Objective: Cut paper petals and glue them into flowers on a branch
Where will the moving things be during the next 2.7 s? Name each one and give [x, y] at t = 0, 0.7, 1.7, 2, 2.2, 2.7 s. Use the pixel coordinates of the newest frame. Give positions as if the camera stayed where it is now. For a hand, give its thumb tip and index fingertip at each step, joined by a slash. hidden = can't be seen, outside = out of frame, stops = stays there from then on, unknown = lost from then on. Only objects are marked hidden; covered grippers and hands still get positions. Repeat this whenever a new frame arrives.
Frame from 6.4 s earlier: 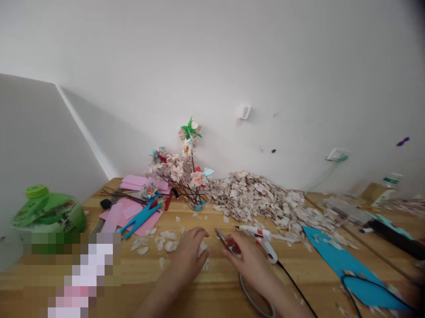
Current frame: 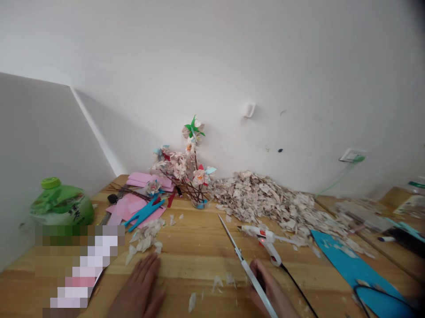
silver scissors: hidden [238, 261] [238, 254] [214, 247] [219, 245] [218, 245]
small white paper petal: hidden hidden [193, 255] [210, 261] stops
left hand: [159, 288]/[161, 261] [161, 261]/[170, 243] [193, 252]/[185, 240] [208, 262]/[202, 240] [209, 260]/[197, 239] [210, 256]/[197, 241]

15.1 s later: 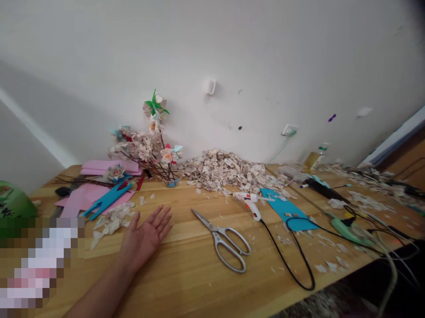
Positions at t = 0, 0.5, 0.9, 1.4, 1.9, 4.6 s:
left hand: [142, 210]/[161, 204] [140, 210]/[159, 204] [141, 210]/[160, 204] [141, 210]/[159, 204] [138, 211]/[158, 202] [155, 217]/[162, 208]

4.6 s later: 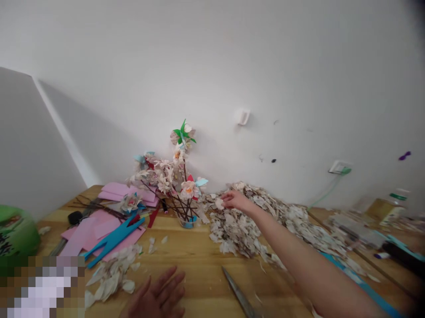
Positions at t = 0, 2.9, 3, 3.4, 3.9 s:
large white paper piece: [220, 203] outside outside [203, 309] [197, 314]
right hand: [219, 203]/[219, 201] outside outside outside/[207, 292] outside

